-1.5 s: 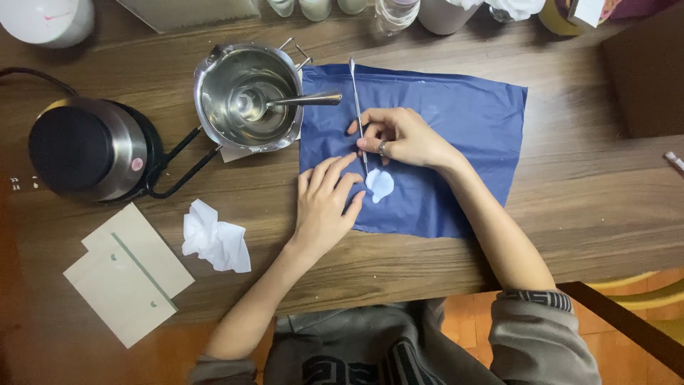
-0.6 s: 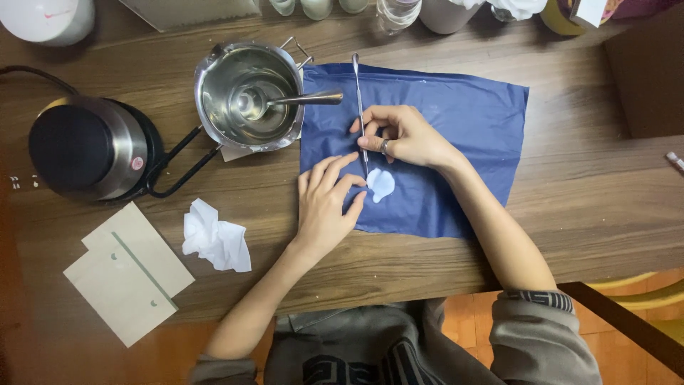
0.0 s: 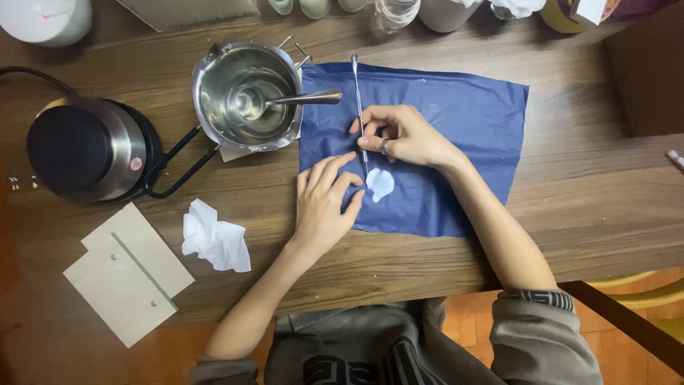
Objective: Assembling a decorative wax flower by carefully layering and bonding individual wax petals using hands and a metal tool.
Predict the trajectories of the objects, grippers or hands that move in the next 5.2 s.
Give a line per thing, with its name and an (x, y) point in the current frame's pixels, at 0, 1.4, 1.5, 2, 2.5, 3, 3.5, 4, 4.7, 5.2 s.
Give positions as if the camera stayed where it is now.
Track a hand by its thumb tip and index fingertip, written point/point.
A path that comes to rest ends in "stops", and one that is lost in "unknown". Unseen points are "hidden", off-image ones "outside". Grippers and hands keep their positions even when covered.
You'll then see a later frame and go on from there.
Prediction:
thin metal sculpting tool: (361, 115) (371, 103) (372, 103) (377, 103) (378, 103) (378, 103) (378, 103) (379, 103) (381, 101) (459, 155)
right hand: (354, 147)/(356, 139) (365, 124)/(360, 115) (366, 124)/(361, 114) (370, 121)/(365, 114) (372, 120)/(366, 112) (372, 121)/(367, 113) (372, 120)/(367, 113) (373, 122)/(368, 115) (374, 118)/(370, 110) (463, 143)/(464, 148)

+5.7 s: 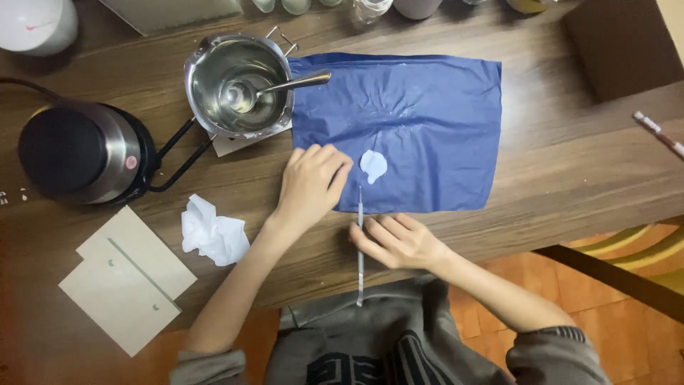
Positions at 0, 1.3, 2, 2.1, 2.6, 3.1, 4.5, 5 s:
thin metal sculpting tool: (360, 245) (334, 218) (327, 216) (326, 214) (321, 213) stops
right hand: (359, 231)/(353, 225) (340, 219)/(338, 212) (334, 216)/(338, 217) (333, 215)/(336, 216) (332, 214)/(333, 213) stops

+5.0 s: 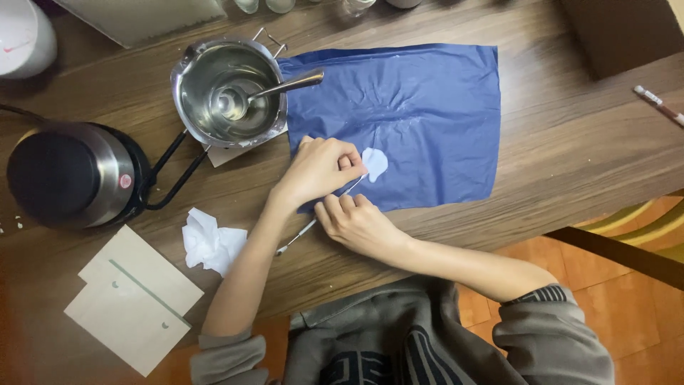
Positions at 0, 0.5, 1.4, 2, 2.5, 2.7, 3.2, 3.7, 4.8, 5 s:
thin metal sculpting tool: (322, 214) (317, 199) (314, 187) (310, 189) (307, 186) (306, 185) (307, 187) (309, 191) (319, 208) (319, 211)
right hand: (333, 216)/(335, 214) (324, 204)/(326, 203) (317, 200)/(323, 197) (322, 194)/(323, 195) (323, 191)/(325, 193) (323, 190)/(325, 194) (323, 190)/(324, 195) (321, 196)/(323, 196) (325, 212)/(329, 214) (326, 214)/(330, 216)

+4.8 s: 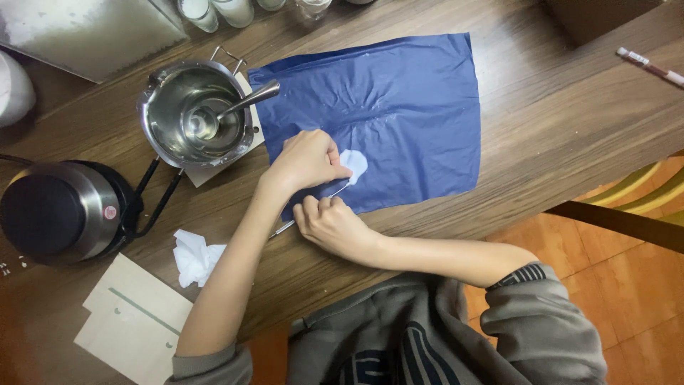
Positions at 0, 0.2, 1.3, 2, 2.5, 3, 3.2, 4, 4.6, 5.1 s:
thin metal sculpting tool: (303, 214) (304, 217) (337, 234) (356, 230) (374, 227) (387, 220) (391, 217) (400, 213) (406, 205) (409, 198)
right hand: (310, 218)/(314, 219) (311, 219)/(316, 221) (341, 234)/(348, 229) (360, 230)/(362, 222) (376, 224)/(373, 215) (388, 218)/(379, 207) (391, 215)/(381, 204) (401, 213)/(398, 209) (404, 202)/(399, 199) (403, 196)/(399, 194)

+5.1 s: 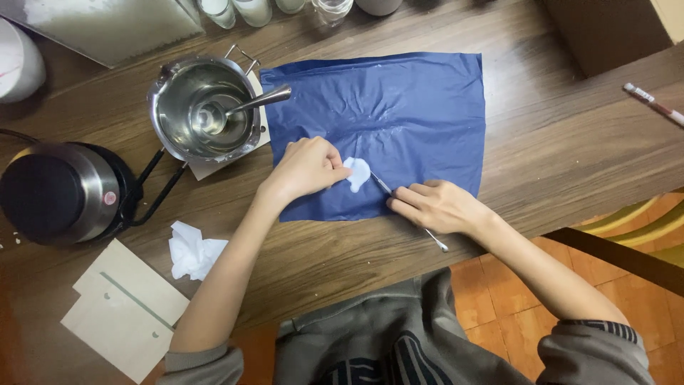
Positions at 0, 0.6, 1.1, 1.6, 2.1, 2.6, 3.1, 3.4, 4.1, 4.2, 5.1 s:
thin metal sculpting tool: (407, 211) (407, 206) (409, 206) (408, 206) (406, 210) (406, 208) (404, 216) (402, 211) (400, 163) (399, 163) (390, 160)
thin white wax petal: (357, 172) (357, 172) (357, 172) (357, 172) (356, 172) (355, 172) (352, 176) (351, 171) (348, 150) (350, 148) (286, 125)
left hand: (343, 172)/(339, 178) (343, 173)/(338, 178) (343, 172)/(339, 178) (341, 172)/(339, 178) (338, 174)/(334, 177) (337, 170)/(333, 176) (338, 170)/(334, 176) (340, 172)/(336, 174) (337, 148)/(337, 142) (339, 144)/(338, 132) (283, 122)/(279, 112)
right hand: (402, 208)/(399, 205) (401, 206)/(398, 202) (403, 206)/(404, 204) (403, 204)/(403, 202) (402, 210)/(402, 208) (400, 206)/(399, 205) (397, 212)/(395, 210) (396, 210)/(394, 206) (405, 162)/(394, 159) (402, 163)/(389, 158) (280, 124)/(283, 108)

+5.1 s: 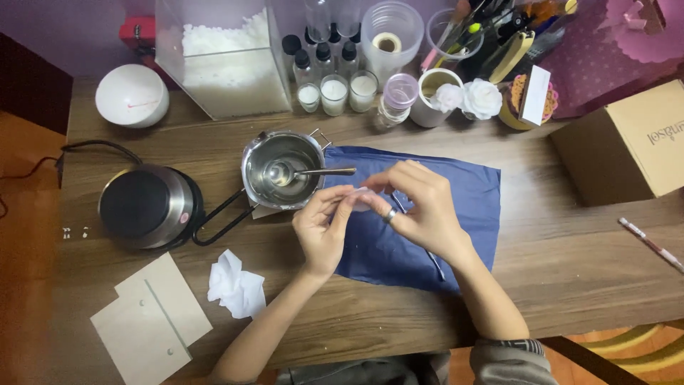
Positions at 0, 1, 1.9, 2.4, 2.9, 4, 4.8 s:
thin white wax petal: (360, 199) (370, 200) (361, 200) (316, 256) (366, 285) (385, 300) (392, 311)
white wax flower with wick: (447, 97) (447, 97) (480, 95) (452, 239) (412, 278) (390, 257) (395, 267)
left hand: (355, 195)/(353, 187) (369, 207)/(372, 196) (370, 207)/(372, 204) (337, 277)/(335, 279) (380, 312)/(382, 305) (386, 288)/(392, 285) (384, 293)/(397, 293)
right hand: (360, 199)/(364, 188) (371, 200)/(370, 177) (471, 111)/(478, 78) (456, 262)/(436, 215) (422, 289)/(390, 257) (424, 282)/(413, 283) (421, 285)/(405, 280)

